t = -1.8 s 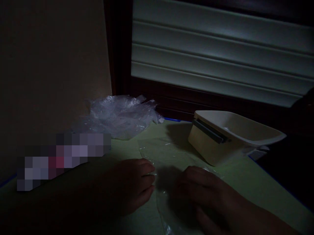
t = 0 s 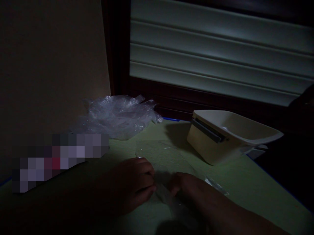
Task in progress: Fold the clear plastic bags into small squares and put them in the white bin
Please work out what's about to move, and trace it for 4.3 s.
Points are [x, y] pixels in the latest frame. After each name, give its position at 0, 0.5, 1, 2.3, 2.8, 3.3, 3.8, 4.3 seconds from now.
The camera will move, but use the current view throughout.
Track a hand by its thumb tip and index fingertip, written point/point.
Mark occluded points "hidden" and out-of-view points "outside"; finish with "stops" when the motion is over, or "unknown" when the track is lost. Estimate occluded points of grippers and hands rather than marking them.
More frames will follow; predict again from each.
clear plastic bag: [169, 181] [169, 182] [170, 183] [173, 186] [171, 187] [171, 187] [172, 184] [169, 184]
left hand: [153, 184]/[150, 194] [152, 186]/[163, 179] [150, 183]/[156, 187] [159, 214]/[162, 204] [157, 221]/[163, 209] [158, 226]/[161, 210] [156, 229]/[160, 212] [161, 211]/[152, 213]
right hand: [173, 230]/[172, 205] [175, 189]/[165, 172] [179, 177]/[174, 157] [187, 181]/[179, 186] [181, 198]/[178, 206] [183, 189]/[178, 193] outside outside

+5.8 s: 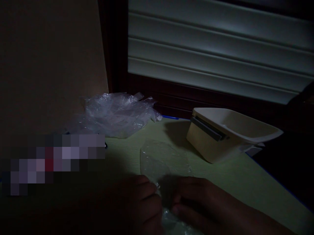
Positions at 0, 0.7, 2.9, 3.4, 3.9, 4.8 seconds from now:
right hand: [174, 208]/[172, 217] [169, 226]/outside [175, 208]/[167, 216] [177, 197]/[171, 176] [167, 194]/[162, 195] [183, 228]/[175, 229]

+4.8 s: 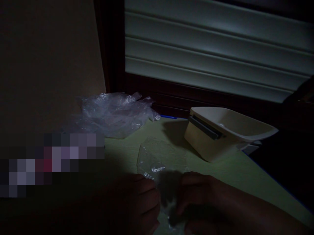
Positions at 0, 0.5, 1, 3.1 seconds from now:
left hand: [160, 216]/[152, 214] [162, 226]/[154, 214] unknown
right hand: [180, 227]/[172, 228] [184, 232]/outside outside [175, 198]/[171, 193]

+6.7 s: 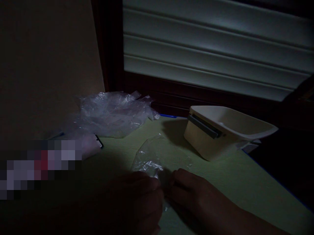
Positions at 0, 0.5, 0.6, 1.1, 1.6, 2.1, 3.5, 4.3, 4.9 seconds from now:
clear plastic bag: [161, 172] [161, 173] [162, 173] [162, 172] [160, 172] [160, 170] [164, 192] [165, 190] [164, 190]
left hand: [165, 217]/[158, 212] [156, 217]/[152, 211] [154, 212]/[150, 207] [143, 187]/[156, 192] [138, 192]/[144, 198] [135, 190]/[138, 203] [142, 177]/[143, 185] [139, 158]/[140, 142] [141, 156]/[140, 159]
right hand: [166, 190]/[165, 201] [166, 191]/[165, 202] [166, 191]/[165, 201] [164, 188]/[163, 198] [166, 189]/[165, 199] [187, 175]/[178, 180] [177, 175]/[165, 169] [182, 152]/[181, 156] [181, 150]/[182, 142]

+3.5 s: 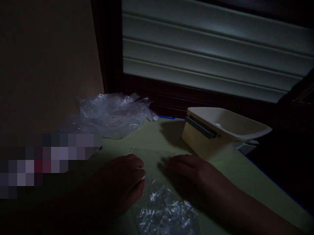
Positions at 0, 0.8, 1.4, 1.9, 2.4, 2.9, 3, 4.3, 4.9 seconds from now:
clear plastic bag: [162, 193] [163, 191] [162, 190] [161, 193] [164, 197] [166, 197] [166, 198] [167, 198] [169, 191]
left hand: [140, 178]/[141, 185] [137, 159]/[139, 143] [139, 157]/[138, 160] [135, 154]/[137, 156] [132, 157]/[137, 163] [126, 166]/[132, 174] [125, 169]/[131, 176] unknown
right hand: [174, 175]/[162, 169] [180, 152]/[178, 156] [178, 150]/[180, 143] [174, 158]/[177, 162] [181, 161]/[175, 162] [183, 166]/[173, 170] [181, 166]/[172, 171] [181, 161]/[175, 161] [185, 154]/[185, 160]

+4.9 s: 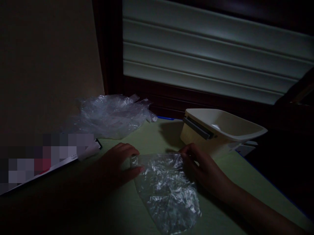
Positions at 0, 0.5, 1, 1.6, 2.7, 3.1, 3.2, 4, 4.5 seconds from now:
clear plastic bag: [167, 190] [164, 188] [163, 184] [163, 189] [163, 192] [165, 192] [164, 191] [162, 185] [166, 186]
left hand: [139, 165]/[139, 159] [135, 160]/[135, 161] [139, 164]/[138, 161] [134, 162]/[137, 165] [133, 177]/[144, 182] [134, 186]/[141, 193] [135, 195]/[140, 198] [135, 207]/[148, 188] [131, 203]/[146, 186]
right hand: [183, 154]/[183, 160] [178, 159]/[177, 149] [178, 160]/[182, 162] [179, 166]/[178, 168] [184, 180]/[180, 187] [185, 182]/[178, 190] [185, 181]/[175, 186] [168, 223]/[160, 171] [184, 182]/[173, 163]

